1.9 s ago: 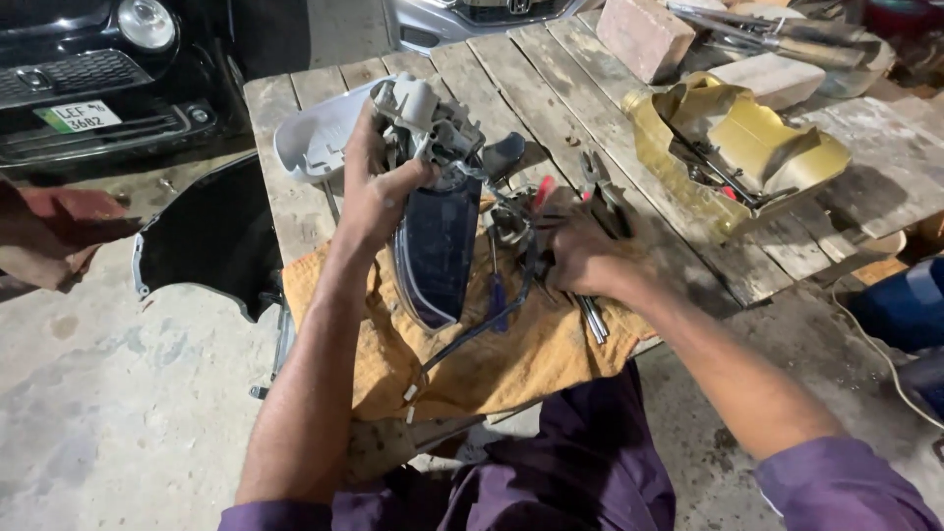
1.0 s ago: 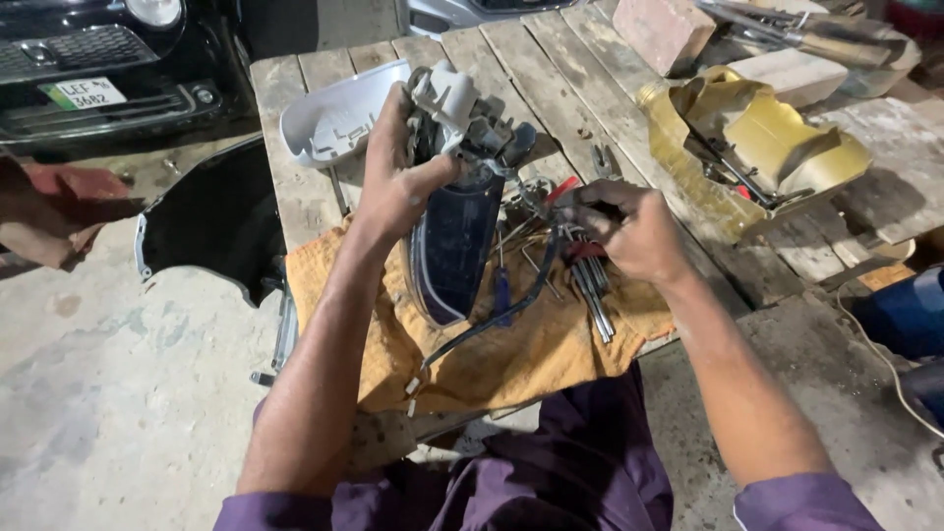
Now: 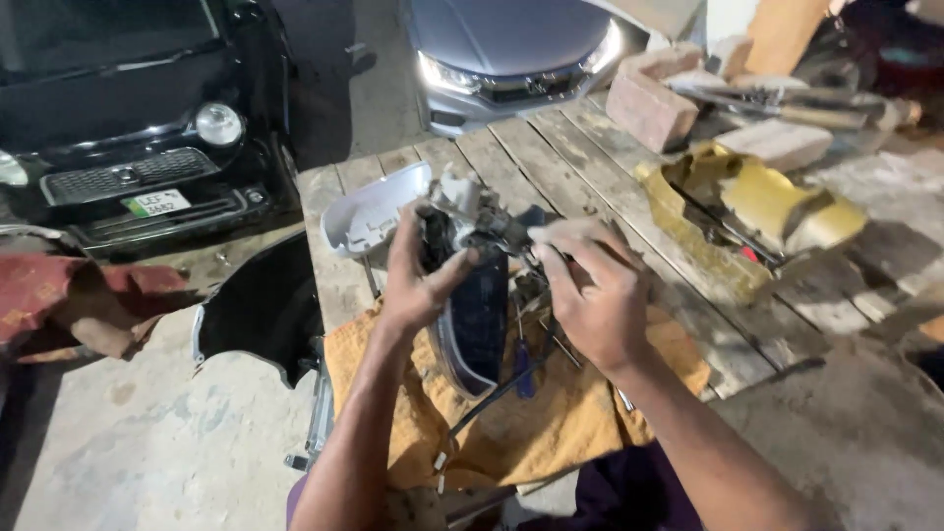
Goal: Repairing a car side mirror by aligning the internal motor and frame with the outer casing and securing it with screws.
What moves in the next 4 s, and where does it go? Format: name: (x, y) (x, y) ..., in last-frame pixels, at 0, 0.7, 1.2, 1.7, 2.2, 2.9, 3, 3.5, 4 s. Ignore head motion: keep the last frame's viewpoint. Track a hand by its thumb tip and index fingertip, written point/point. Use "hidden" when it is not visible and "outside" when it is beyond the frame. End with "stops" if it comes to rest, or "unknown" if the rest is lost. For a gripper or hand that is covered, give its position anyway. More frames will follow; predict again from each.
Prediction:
left hand: (482, 241)/(448, 206) (487, 265)/(457, 211) stops
right hand: (538, 237)/(538, 238) (495, 241)/(499, 244) (496, 243)/(496, 246) (488, 244)/(498, 248) (490, 249)/(496, 251) (493, 253)/(505, 254) (491, 256)/(503, 257) (499, 261)/(510, 261) (499, 258)/(509, 257)

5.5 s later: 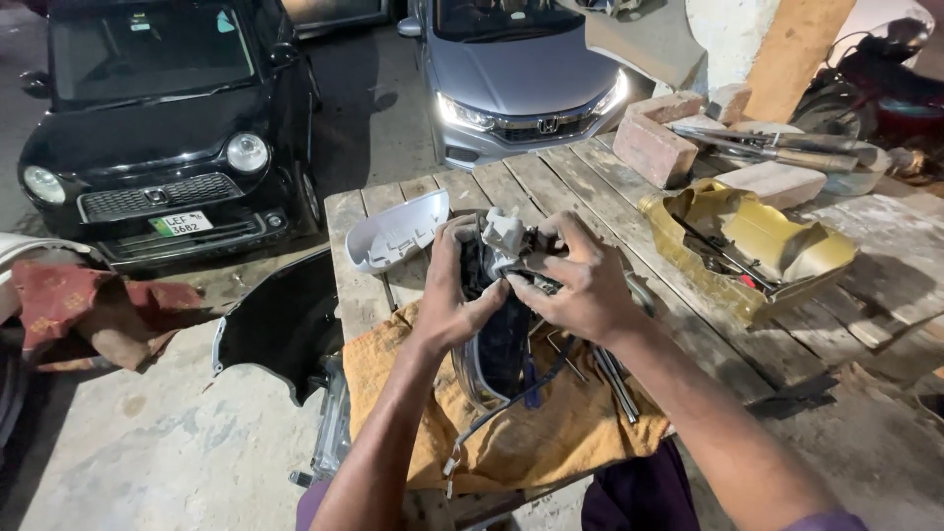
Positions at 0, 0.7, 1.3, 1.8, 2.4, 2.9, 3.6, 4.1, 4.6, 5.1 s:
car side mirror assembly: (494, 305) (472, 298) (464, 297) (474, 302) (480, 304) (478, 302) (482, 302) (484, 305) (489, 306) (496, 309)
grey mirror mounting base: hidden (550, 302) (550, 302) (535, 300) (550, 249) (552, 249) (557, 252) (540, 266) hidden hidden
left hand: (507, 283)/(483, 235) (485, 273)/(456, 223) (477, 279)/(435, 219) (501, 278)/(438, 213) (506, 277)/(442, 211) (493, 281)/(433, 223) (501, 269)/(464, 229) (500, 281)/(462, 239) (512, 286)/(474, 244) (517, 292)/(483, 242)
right hand: (517, 275)/(528, 273) (484, 328)/(481, 319) (542, 291)/(541, 283) (558, 307)/(538, 291) (561, 267)/(561, 252) (546, 291)/(537, 271) (559, 240)/(556, 232) (531, 267)/(519, 260) (525, 272)/(532, 274) (526, 281)/(535, 272)

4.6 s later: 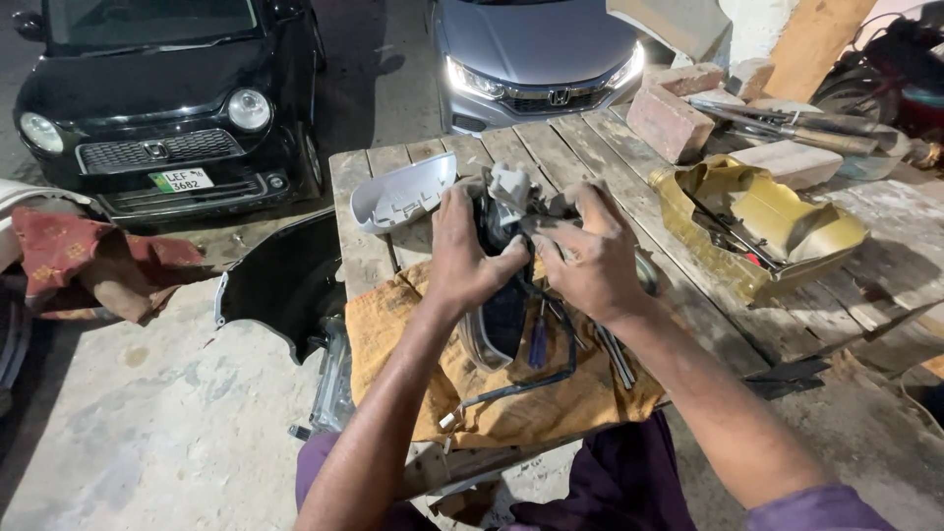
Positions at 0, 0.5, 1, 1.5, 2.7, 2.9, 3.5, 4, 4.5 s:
left hand: (525, 247)/(488, 203) (529, 254)/(498, 202) (526, 252)/(495, 201) (527, 250)/(495, 200) (521, 245)/(490, 197) (517, 243)/(485, 197) (507, 237)/(471, 197) (505, 234)/(469, 198) (502, 236)/(463, 202)
right hand: (538, 235)/(544, 237) (537, 244)/(547, 236) (538, 236)/(552, 243) (526, 230)/(541, 236) (528, 229)/(537, 225) (520, 228)/(535, 226) (522, 234)/(528, 236) (553, 202)/(547, 185) (591, 209)/(596, 200)

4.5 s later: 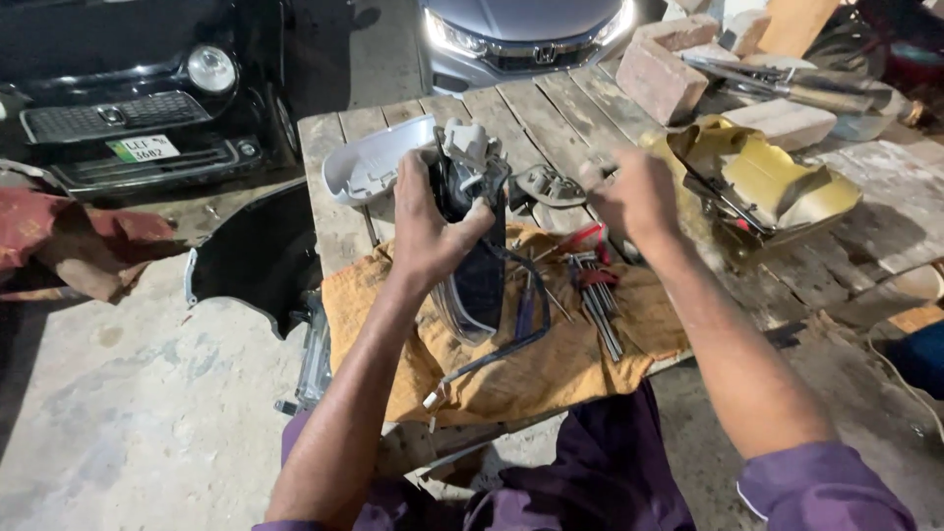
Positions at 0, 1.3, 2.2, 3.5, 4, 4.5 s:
grey mirror mounting base: (550, 187) (540, 187) (522, 160) (526, 147) (524, 153) (518, 154)
left hand: (486, 210)/(443, 173) (477, 199)/(440, 164) (478, 197)/(439, 161) (491, 202)/(454, 170) (488, 191)/(452, 170) (481, 183)/(446, 148)
right hand: (581, 178)/(586, 168) (523, 237)/(524, 232) (480, 173)/(492, 174) (487, 175)/(495, 173) (495, 173)/(484, 170) (497, 171)/(485, 163)

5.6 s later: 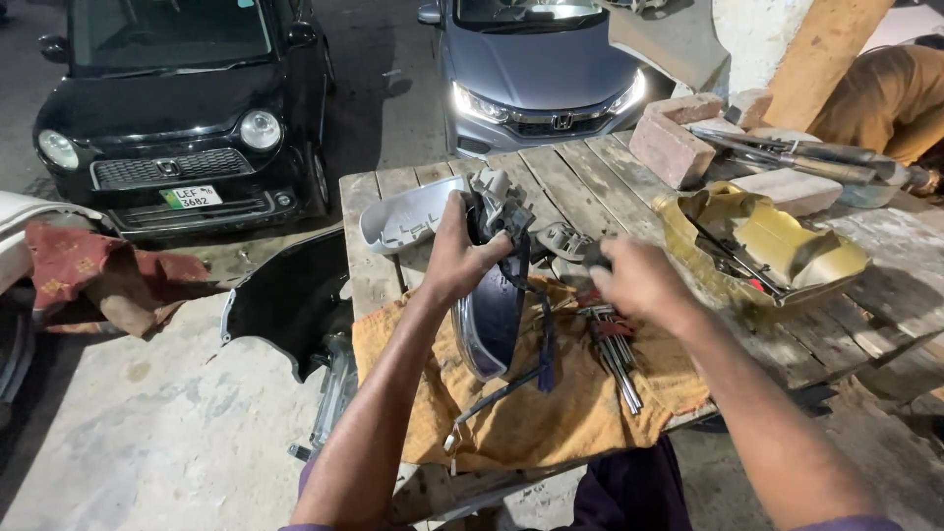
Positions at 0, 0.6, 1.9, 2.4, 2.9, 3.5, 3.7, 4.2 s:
grey mirror mounting base: (565, 243) (551, 221) (547, 225) (542, 223) (544, 232) (547, 239) (547, 239) (556, 238)
left hand: (505, 236)/(472, 214) (510, 234)/(480, 213) (514, 232)/(458, 185) (513, 232)/(467, 192) (511, 233)/(479, 208) (511, 235)/(476, 211) (511, 232)/(474, 199) (517, 233)/(473, 192)
right hand: (596, 290)/(600, 289) (540, 193)/(560, 168) (521, 207)/(534, 185) (529, 206)/(527, 178) (548, 225)/(524, 193) (574, 243)/(531, 222) (573, 240)/(532, 224) (577, 226)/(534, 208)

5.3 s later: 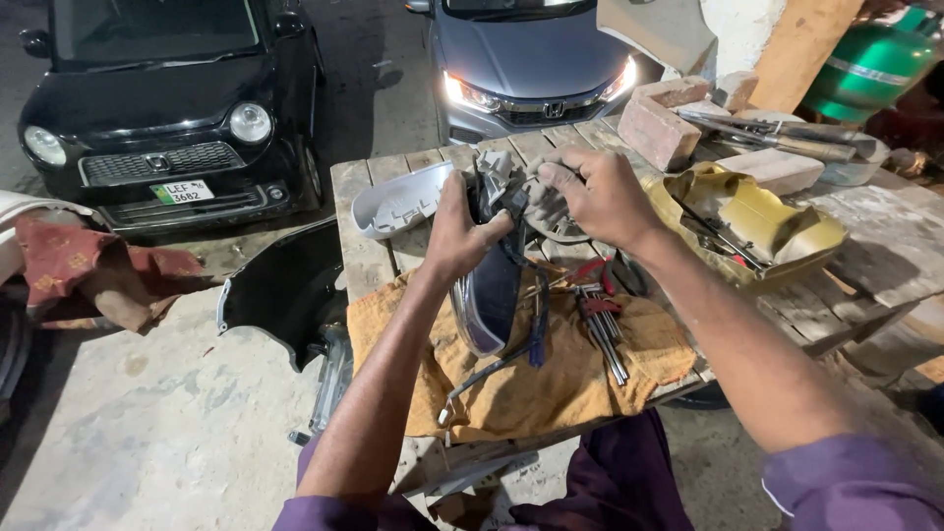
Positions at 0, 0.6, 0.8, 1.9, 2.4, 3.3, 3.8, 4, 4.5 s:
small metal hex key: (562, 165) (558, 159) (556, 153) (560, 184) (556, 196) (573, 189) (554, 186) (553, 185) (557, 192)
left hand: (512, 211)/(471, 171) (520, 213)/(486, 188) (524, 217)/(490, 193) (525, 220)/(493, 196) stops
right hand: (526, 174)/(523, 182) (562, 188)/(536, 178) (565, 182)/(528, 167) (558, 193)/(545, 185) (554, 178)/(551, 194) (557, 197)/(552, 178) (560, 168)/(556, 180) (566, 182)/(564, 195) (553, 180)/(551, 197)

